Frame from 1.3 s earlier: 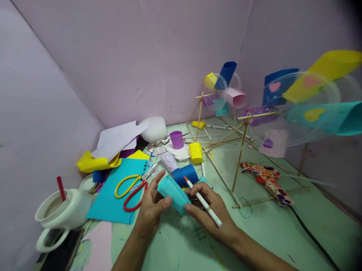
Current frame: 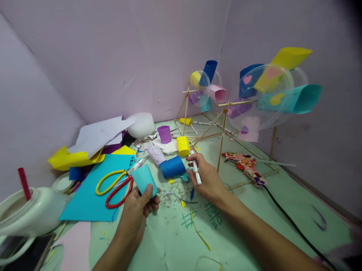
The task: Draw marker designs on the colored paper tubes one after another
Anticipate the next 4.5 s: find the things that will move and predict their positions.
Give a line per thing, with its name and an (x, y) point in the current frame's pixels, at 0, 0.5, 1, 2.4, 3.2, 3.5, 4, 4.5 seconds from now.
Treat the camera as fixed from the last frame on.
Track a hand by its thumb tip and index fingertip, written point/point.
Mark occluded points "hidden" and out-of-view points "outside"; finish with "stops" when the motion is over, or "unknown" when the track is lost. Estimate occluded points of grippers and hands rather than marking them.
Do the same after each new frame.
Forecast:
teal paper tube: (144, 181) (137, 180) (144, 182) (157, 190) (150, 192) (154, 186) (160, 192) (163, 194)
white marker with orange tip: (195, 167) (165, 148) (182, 155) (199, 171) (199, 174) (192, 182) (189, 185) (188, 184)
teal paper heart cutout: hidden hidden (172, 174) (179, 174) (183, 187) (170, 195) (164, 191) (164, 192)
dark blue paper tube: (173, 167) (156, 163) stops
pale lavender paper tube: (157, 156) (149, 154) stops
left hand: (155, 182)/(154, 188) (148, 182)/(148, 185) (152, 183)/(153, 187) (165, 193)/(156, 183) (143, 198)/(141, 190) (163, 196)/(155, 181) (169, 196)/(170, 186) (167, 193)/(171, 182)
right hand: (190, 171)/(188, 161) (163, 157)/(157, 145) (175, 154)/(173, 151) (180, 173)/(190, 166) (184, 183)/(192, 172) (176, 191)/(184, 182) (172, 191)/(179, 184) (171, 192)/(178, 181)

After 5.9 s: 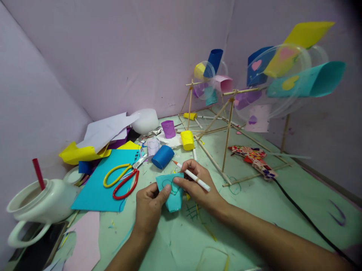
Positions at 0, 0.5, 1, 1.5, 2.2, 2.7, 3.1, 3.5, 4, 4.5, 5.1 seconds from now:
teal paper tube: (171, 193) (171, 192) (173, 186) (153, 173) (173, 188) (172, 187) (172, 186) (175, 183) (171, 181) (152, 170) (149, 171)
white marker with orange tip: (192, 176) (192, 176) (197, 171) (200, 157) (191, 183) (198, 162) (186, 170) (190, 170) (191, 168) (215, 147) (186, 148)
teal paper heart cutout: (170, 186) (170, 185) (176, 173) (188, 155) (188, 152) (188, 152) (188, 152) (188, 152) (188, 152) (188, 152) (184, 157)
left hand: (173, 184)/(171, 192) (172, 181)/(170, 193) (181, 192)/(179, 186) (152, 173)/(159, 175) (180, 199)/(179, 183) unknown
right hand: (175, 180)/(183, 172) (175, 181)/(182, 172) (182, 168)/(187, 165) (190, 159)/(189, 154) (178, 193)/(179, 183) (186, 169)/(186, 157) (174, 183)/(176, 165) (178, 181)/(176, 163) (179, 172)/(180, 160) (208, 145)/(201, 151) (184, 155)/(190, 153)

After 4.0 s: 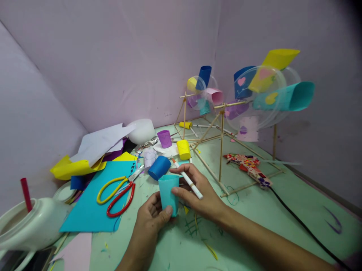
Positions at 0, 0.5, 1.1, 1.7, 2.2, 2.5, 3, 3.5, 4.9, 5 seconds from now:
teal paper tube: (169, 195) (148, 184) (146, 185) (145, 185) (147, 185) (148, 185) (163, 192) (161, 200) (163, 205) (163, 205)
white marker with orange tip: (188, 180) (210, 159) (183, 158) (181, 160) (183, 157) (188, 159) (174, 180) (170, 187) (184, 183) (184, 183)
teal paper heart cutout: (184, 162) (184, 162) (181, 167) (181, 166) (181, 166) (175, 170) (166, 186) (162, 192) (161, 198) (161, 198)
left hand: (173, 202)/(170, 190) (146, 191)/(151, 189) (142, 191)/(143, 192) (141, 192)/(142, 194) (142, 192)/(142, 195) (145, 192)/(147, 191) (162, 197)/(163, 184) (166, 198)/(164, 187) (165, 201)/(161, 210) (165, 200)/(162, 209)
right hand: (175, 185)/(177, 172) (203, 157)/(196, 162) (181, 165)/(187, 163) (181, 168)/(186, 162) (187, 167)/(184, 159) (179, 166)/(174, 162) (172, 184)/(163, 169) (169, 191)/(161, 174) (163, 197)/(175, 199) (164, 196)/(175, 198)

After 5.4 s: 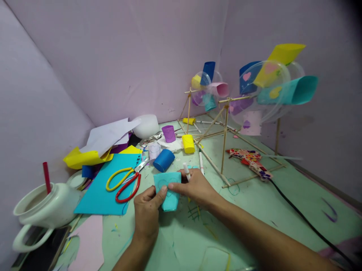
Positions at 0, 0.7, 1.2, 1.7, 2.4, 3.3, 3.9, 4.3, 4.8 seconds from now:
white marker with orange tip: (187, 172) (191, 170) (192, 177) (187, 182) (184, 184) (186, 179) (188, 176) stops
left hand: (169, 186)/(163, 200) (170, 188)/(169, 191) (171, 191)/(172, 195) (173, 189)/(171, 196) (172, 189)/(169, 198) (170, 191)/(168, 200) (171, 190)/(173, 196) (171, 189)/(171, 196) (172, 187)/(173, 191)
right hand: (168, 186)/(177, 187) (173, 176)/(176, 176) (189, 170)/(177, 178) (174, 187)/(170, 187) (172, 188)/(166, 189) (174, 183)/(170, 183) (175, 178)/(171, 179) stops

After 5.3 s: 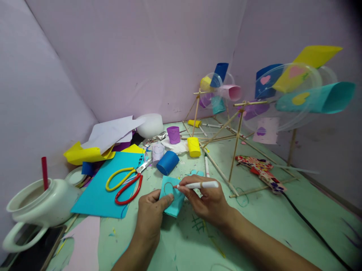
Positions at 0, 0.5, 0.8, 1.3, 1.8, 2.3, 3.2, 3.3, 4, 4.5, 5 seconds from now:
white marker with orange tip: (196, 185) (196, 184) (197, 180) (200, 178) (199, 180) (196, 186) (206, 173) (202, 177) (200, 178) (208, 176) (195, 178)
left hand: (176, 193)/(176, 193) (176, 194)/(175, 193) (175, 193)/(174, 194) (175, 192)/(173, 190) (173, 190)/(170, 187) (172, 189)/(169, 189) (172, 190)/(169, 191) (172, 190)/(170, 190) (172, 190)/(170, 190) (172, 189)/(169, 189) (178, 193)/(179, 191)
right hand: (182, 188)/(178, 190) (183, 187)/(179, 189) (184, 183)/(182, 184) (187, 180)/(185, 182) (185, 183)/(184, 184) (183, 189)/(181, 190) (192, 175)/(190, 179) (188, 180)/(187, 183) (186, 182)/(184, 185) (192, 175)/(188, 174) (180, 192)/(183, 176)

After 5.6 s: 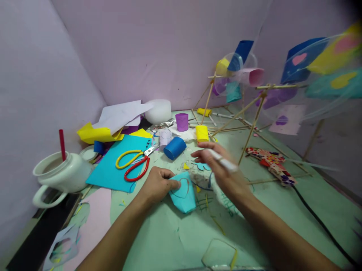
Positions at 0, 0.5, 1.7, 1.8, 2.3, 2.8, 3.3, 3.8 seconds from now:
white marker with orange tip: (219, 159) (206, 194) (204, 195) (204, 195) (208, 192) (216, 184) (208, 189) (218, 179)
right hand: (201, 157)/(197, 153) (190, 195)/(183, 198) (188, 195)/(184, 201) (189, 195)/(185, 202) (193, 190)/(191, 203) (199, 182)/(195, 194) (194, 186)/(192, 198) (202, 176)/(197, 183)

